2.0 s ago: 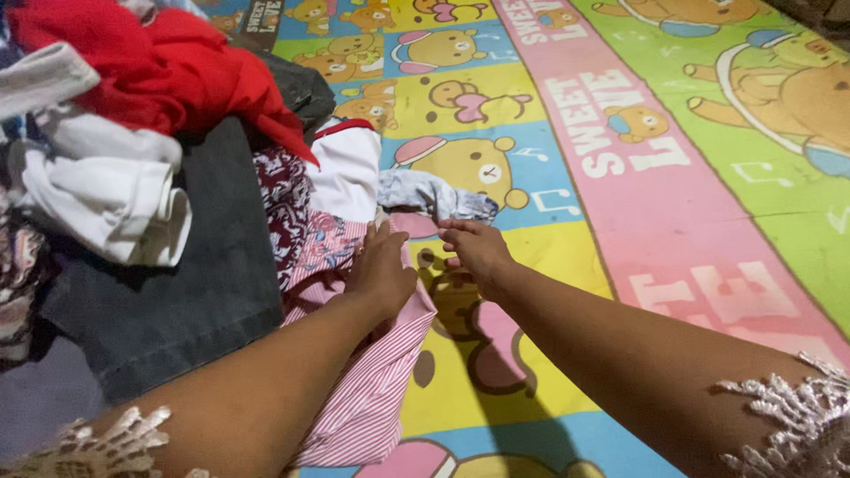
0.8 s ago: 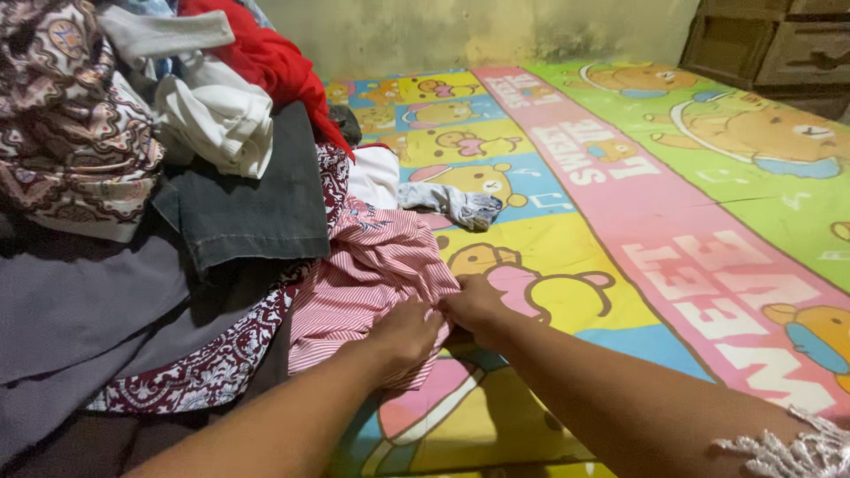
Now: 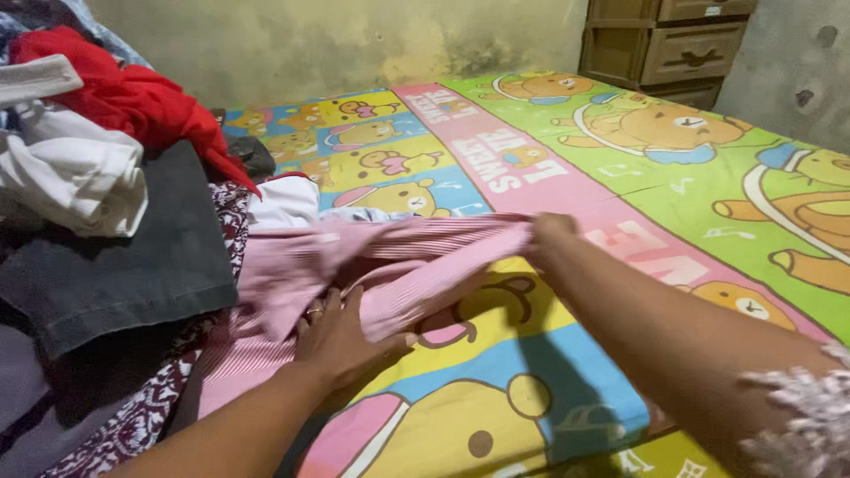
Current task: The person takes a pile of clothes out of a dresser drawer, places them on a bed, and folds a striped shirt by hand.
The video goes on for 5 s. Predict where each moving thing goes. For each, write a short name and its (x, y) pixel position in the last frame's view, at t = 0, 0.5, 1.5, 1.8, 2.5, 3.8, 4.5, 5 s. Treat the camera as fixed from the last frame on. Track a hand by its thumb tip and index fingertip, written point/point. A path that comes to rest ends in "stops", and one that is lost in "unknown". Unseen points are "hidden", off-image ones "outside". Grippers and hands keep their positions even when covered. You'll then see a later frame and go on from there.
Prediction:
pink striped shirt: (359, 279) (401, 292) (405, 313) (422, 310) (441, 323) (435, 339) (436, 339) (502, 284)
left hand: (407, 344)/(353, 282) (402, 331)/(358, 305) (352, 304)/(347, 285) (419, 257)/(383, 258) (490, 245)/(479, 252) (421, 316)/(399, 317) (417, 319)/(385, 342) (547, 192)/(562, 207)
right hand: (545, 234)/(545, 239) (596, 232)/(652, 195) (418, 322)/(432, 298) (446, 293)/(457, 283) (449, 312)/(444, 312) (462, 310)/(450, 304) (463, 330)/(448, 326) (506, 312)/(488, 282)

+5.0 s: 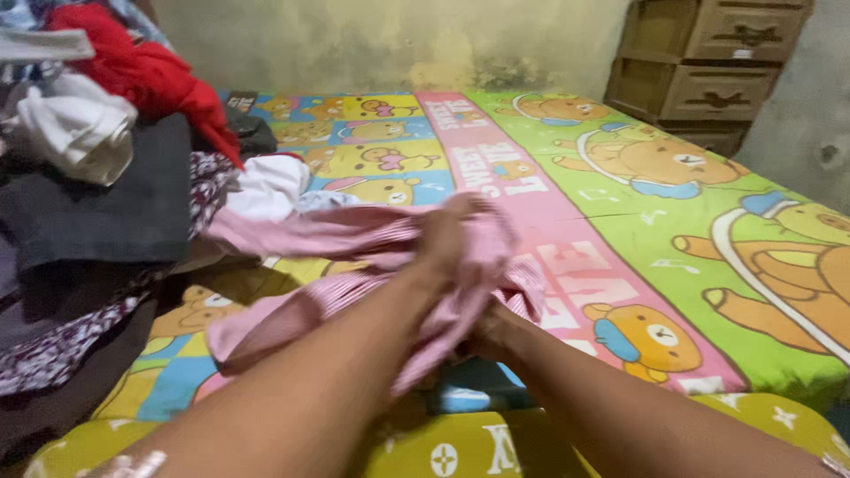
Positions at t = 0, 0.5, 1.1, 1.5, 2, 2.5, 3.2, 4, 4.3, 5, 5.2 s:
pink striped shirt: (425, 279) (463, 274) (449, 256) (424, 246) (428, 327) (440, 318) (436, 299) (438, 308) stops
left hand: (475, 197)/(492, 214) (422, 222)/(422, 216) (360, 176)/(345, 156) (346, 214)/(356, 217) (360, 241)/(352, 238) (452, 190)/(439, 203) (436, 175)/(434, 180) (413, 212)/(422, 221) (418, 210)/(416, 222) (398, 223)/(411, 230) (394, 202)/(412, 205)
right hand: (422, 304)/(419, 277) (541, 261)/(531, 241) (549, 225)/(563, 220) (524, 259)/(524, 260) (463, 239)/(491, 249) (465, 226)/(490, 168) (458, 227)/(454, 214) (460, 215)/(440, 220) (470, 199)/(452, 197) (438, 209)/(421, 213) (406, 220)/(397, 236)

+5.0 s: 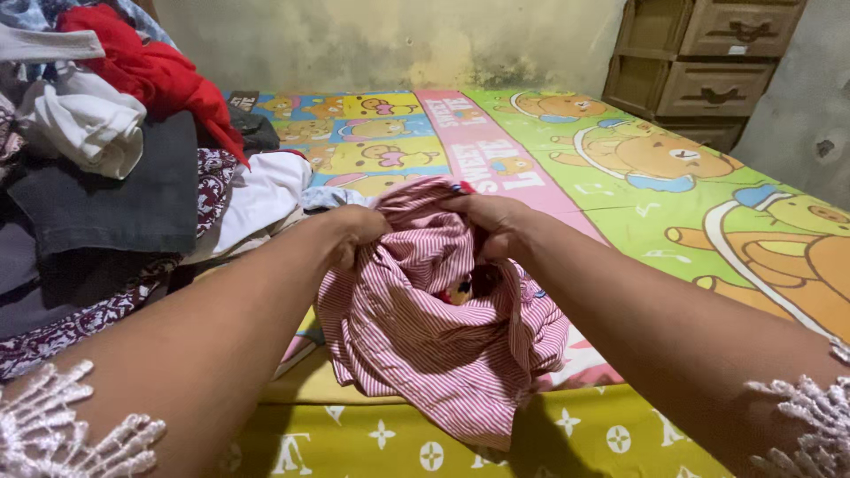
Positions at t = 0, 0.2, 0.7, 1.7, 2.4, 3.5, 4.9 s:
pink striped shirt: (438, 312) (437, 307) (433, 306) (432, 297) (427, 288) (429, 259) (427, 256)
left hand: (401, 226)/(414, 232) (397, 205)/(415, 208) (390, 189)/(415, 193) (392, 172)/(415, 161) (319, 199)/(331, 195) (357, 122)/(359, 153) (355, 109)/(412, 149)
right hand: (440, 211)/(424, 215) (409, 223)/(400, 238) (408, 217)/(398, 230) (427, 193)/(411, 201) (587, 126)/(604, 138) (504, 193)/(489, 198) (494, 149)/(499, 154)

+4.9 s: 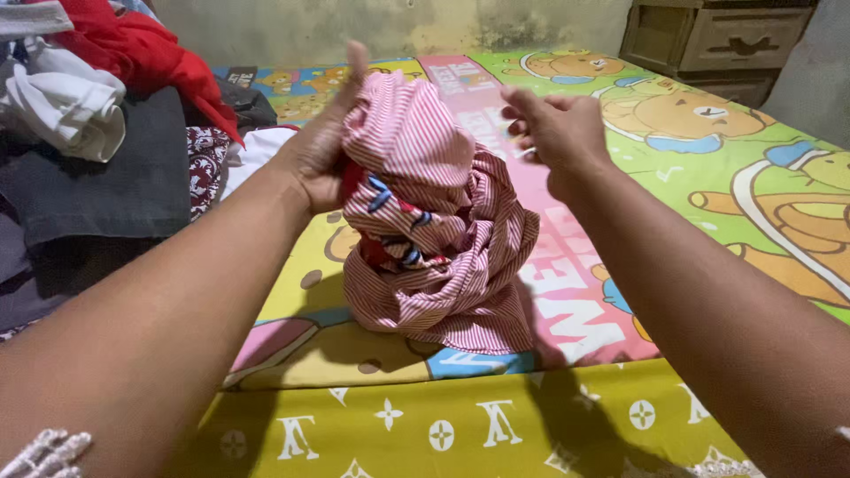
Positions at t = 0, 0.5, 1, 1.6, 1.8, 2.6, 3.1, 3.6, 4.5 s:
pink striped shirt: (432, 226) (442, 232) (438, 240) (443, 251) (440, 252) (437, 264) (435, 259) stops
left hand: (349, 68)/(412, 111) (385, 139)/(409, 162) (441, 186)/(447, 199) (438, 202)/(428, 219) (410, 173)/(426, 172) (433, 167)/(442, 175) (413, 145)/(424, 147) (429, 165)/(443, 171) (422, 148)/(444, 170)
right hand: (502, 110)/(508, 115) (506, 152)/(491, 150) (470, 146)/(451, 155) (475, 167)/(458, 179) (444, 187)/(444, 199) (466, 208)/(476, 201) (453, 183)/(450, 200) (450, 161)/(468, 186) (468, 158)/(446, 166)

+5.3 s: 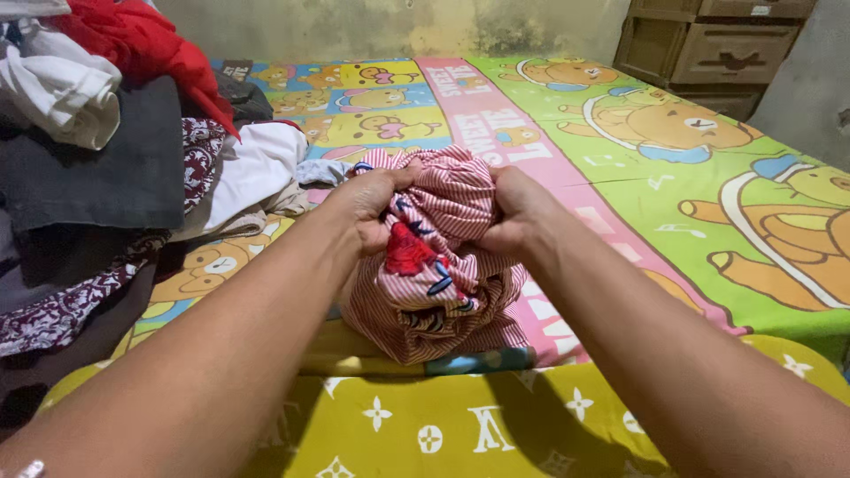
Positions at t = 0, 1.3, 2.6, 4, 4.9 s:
pink striped shirt: (433, 255) (432, 256) (426, 267) (407, 229) (425, 238)
left hand: (422, 158)/(439, 171) (430, 152)/(436, 162) (389, 166)/(393, 182) (314, 158)/(320, 170) (300, 175)/(312, 183)
right hand: (459, 167)/(433, 164) (449, 157)/(449, 176) (419, 199)/(420, 207) (517, 151)/(519, 154) (575, 161)/(616, 174)

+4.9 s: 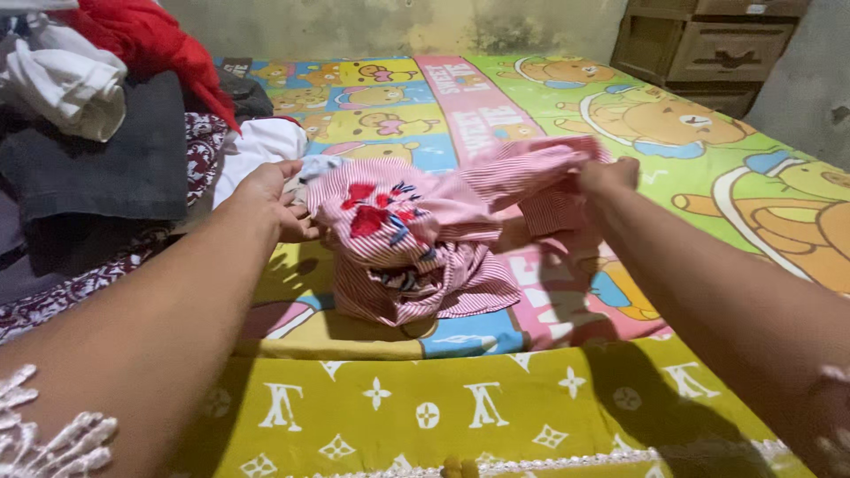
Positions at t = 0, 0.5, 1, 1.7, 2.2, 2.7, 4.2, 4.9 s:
pink striped shirt: (425, 232) (447, 233) (492, 225) (490, 248) (454, 245) (458, 264) (423, 178) (407, 250)
left hand: (299, 170)/(311, 178) (329, 190)/(335, 164) (392, 232)/(390, 231) (470, 254)/(445, 243) (292, 177)/(288, 159) (413, 254)/(391, 274) (290, 134)/(282, 123) (311, 159)/(300, 160)
right hand: (574, 154)/(614, 167) (517, 183)/(525, 192) (506, 223)/(542, 199) (544, 220)/(549, 218) (568, 218)/(570, 249) (546, 228)/(538, 237) (613, 166)/(611, 182) (408, 276)/(441, 166)

